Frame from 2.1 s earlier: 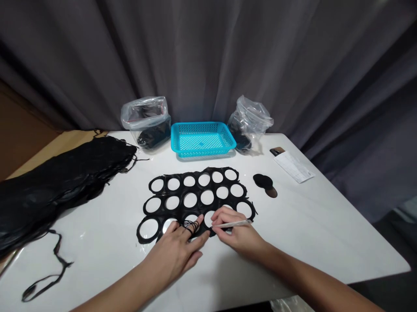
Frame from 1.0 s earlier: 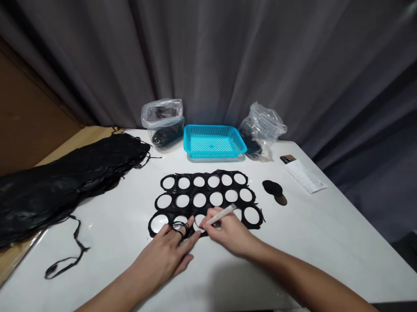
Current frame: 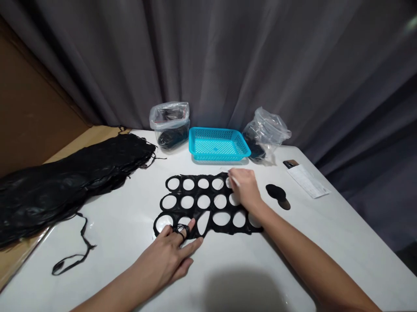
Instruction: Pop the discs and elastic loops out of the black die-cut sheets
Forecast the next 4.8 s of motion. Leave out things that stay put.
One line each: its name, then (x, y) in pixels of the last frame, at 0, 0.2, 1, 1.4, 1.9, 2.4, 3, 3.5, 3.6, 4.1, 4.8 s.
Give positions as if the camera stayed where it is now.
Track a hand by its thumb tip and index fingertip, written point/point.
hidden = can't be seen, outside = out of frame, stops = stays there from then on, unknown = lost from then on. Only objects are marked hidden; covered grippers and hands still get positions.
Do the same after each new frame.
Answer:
white pen-shaped craft knife: (233, 179) (233, 181) (218, 215) (234, 166) (215, 183) (215, 200) (227, 163) (209, 173) (200, 181) (198, 186) (198, 186)
bunch of black elastic loops: (182, 230) (183, 229) (185, 212) (185, 213) (184, 193) (185, 194) (175, 196) (169, 198) stops
left hand: (188, 258)/(201, 241) (193, 245)/(203, 231) (192, 231)/(201, 213) (194, 233)/(200, 215) (194, 208)/(199, 194) (192, 211)/(199, 195) (186, 213)/(191, 196) (179, 214)/(183, 197) stops
right hand: (229, 182)/(227, 186) (220, 184)/(222, 189) (204, 215)/(203, 218) (226, 164)/(226, 169) (204, 188)/(205, 191) (203, 192)/(202, 194) (221, 166)/(222, 170) (196, 178)/(199, 182) (188, 186)/(191, 189) (186, 191)/(185, 193) (185, 190)/(186, 194)

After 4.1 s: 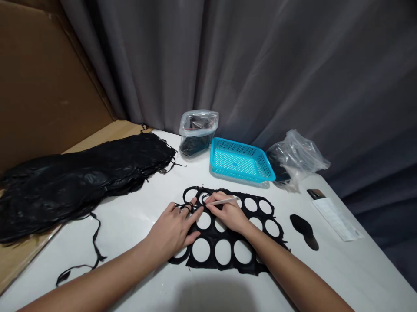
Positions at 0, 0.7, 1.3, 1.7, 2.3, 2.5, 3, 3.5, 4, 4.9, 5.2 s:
white pen-shaped craft knife: (222, 201) (223, 201) (222, 200) (215, 224) (215, 183) (205, 195) (205, 199) (199, 221) (237, 175) (284, 202) (265, 201)
bunch of black elastic loops: (186, 207) (186, 207) (186, 207) (185, 207) (174, 206) (171, 209) (171, 209) (172, 209) (162, 195) (144, 211) (151, 210)
left hand: (196, 231)/(202, 207) (196, 231)/(202, 208) (197, 231)/(202, 208) (196, 231)/(201, 207) (185, 227)/(188, 205) (183, 227)/(186, 206) (183, 227)/(186, 206) (183, 227)/(186, 206) (180, 209)/(183, 194) (144, 196)/(150, 189) (158, 201)/(159, 193)
right hand: (208, 204)/(208, 207) (208, 204)/(208, 208) (207, 203)/(207, 206) (208, 208)/(204, 208) (202, 187)/(205, 193) (191, 201)/(191, 205) (190, 202)/(191, 206) (188, 206)/(187, 206) (220, 180)/(225, 186) (258, 194)/(260, 197) (244, 201)/(243, 202)

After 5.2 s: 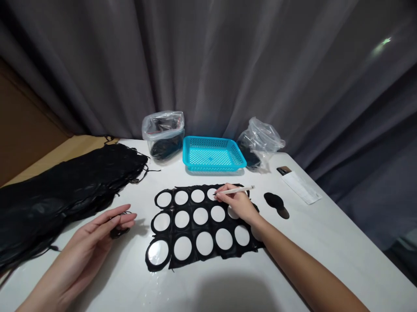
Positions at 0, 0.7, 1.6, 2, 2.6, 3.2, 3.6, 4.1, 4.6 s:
white pen-shaped craft knife: (235, 191) (180, 220) (194, 204) (182, 257) (176, 307) (204, 212) (202, 212) (200, 219) (198, 223)
bunch of black elastic loops: (119, 228) (134, 248) (121, 260) (125, 294) (130, 291) (129, 252) (159, 233) (150, 236) (156, 240)
left hand: (125, 217)/(129, 208) (152, 258)/(160, 237) (145, 269)/(152, 248) (146, 305)/(155, 278) (146, 303)/(156, 277) (153, 267)/(155, 235) (174, 236)/(178, 219) (162, 244)/(174, 233) (170, 252)/(180, 234)
right hand: (217, 195)/(218, 196) (165, 232)/(168, 234) (178, 213)/(180, 218) (164, 271)/(164, 278) (160, 274)/(157, 279) (187, 231)/(195, 231) (183, 235)/(193, 229) (185, 227)/(188, 232) (185, 229)/(188, 235)

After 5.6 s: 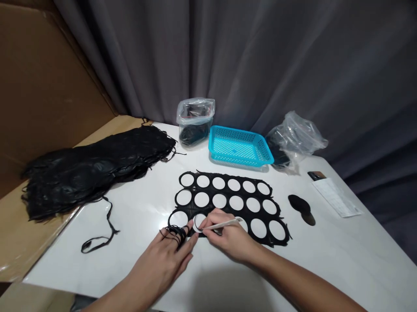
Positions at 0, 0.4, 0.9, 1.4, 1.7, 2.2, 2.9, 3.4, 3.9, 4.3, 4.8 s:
white pen-shaped craft knife: (221, 225) (218, 232) (237, 181) (275, 201) (289, 178) (304, 190) (263, 209) (257, 176) (216, 154) (222, 151) (270, 156)
bunch of black elastic loops: (175, 233) (173, 234) (172, 232) (213, 193) (236, 180) (232, 185) (237, 185) (220, 182) (211, 150) (213, 151) (214, 148)
left hand: (187, 251)/(197, 234) (184, 253)/(197, 236) (179, 250)/(196, 237) (238, 190)/(238, 190) (261, 185)/(260, 178) (227, 152)/(248, 158) (271, 205)/(262, 172) (214, 189)/(221, 183) (191, 201)/(199, 183) (192, 202)/(199, 183) (192, 190)/(197, 176)
right hand: (206, 231)/(206, 236) (204, 235)/(207, 239) (231, 186)/(229, 189) (252, 215)/(257, 217) (263, 180)/(265, 185) (287, 168)/(274, 174) (252, 190)/(261, 199) (234, 178)/(249, 172) (217, 148)/(218, 146) (216, 150)/(223, 147) (252, 151)/(265, 153)

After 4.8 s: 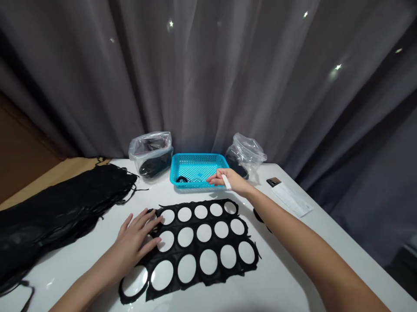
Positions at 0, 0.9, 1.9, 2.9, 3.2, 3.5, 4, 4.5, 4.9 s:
white pen-shaped craft knife: (226, 182) (199, 170) (281, 273) (259, 221) (259, 221) (260, 224) (267, 191) (248, 202) (247, 203)
small bunch of black elastic loops: hidden hidden hidden hidden hidden hidden (257, 189) (232, 204) (233, 204)
left hand: (158, 236)/(163, 217) (182, 245)/(189, 225) (166, 286)/(160, 287) (231, 257)/(240, 236) (231, 256)/(241, 236) (232, 256)/(241, 236) (231, 258)/(241, 237) (233, 246)/(235, 222) unknown
right hand: (209, 180)/(222, 179) (188, 179)/(195, 171) (264, 263)/(275, 264) (246, 227)/(247, 229) (246, 227)/(247, 230) (246, 228)/(249, 231) (263, 190)/(261, 192) (236, 208)/(236, 211) (236, 208)/(235, 210)

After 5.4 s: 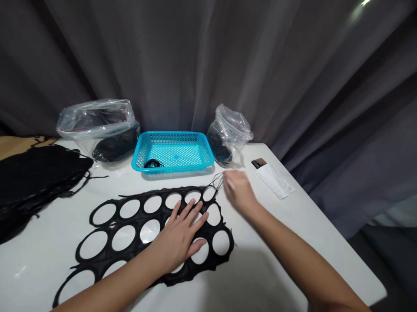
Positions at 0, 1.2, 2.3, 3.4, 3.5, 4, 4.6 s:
white pen-shaped craft knife: (228, 182) (249, 263) (263, 205) (221, 296) (218, 308) (226, 199) (211, 223)
small bunch of black elastic loops: (217, 181) (223, 243) (231, 210) (201, 252) (201, 251) (204, 202) (193, 223)
left hand: (203, 239)/(210, 216) (206, 288)/(224, 264) (199, 299)/(216, 267) (179, 302)/(199, 274) (179, 302)/(199, 274) (185, 291)/(196, 254) (182, 265)/(194, 239)
right hand: (227, 181)/(224, 184) (229, 260)/(232, 273) (239, 208)/(248, 214) (205, 286)/(198, 286) (206, 289)/(196, 278) (205, 207)/(210, 208) (196, 232)/(202, 237)

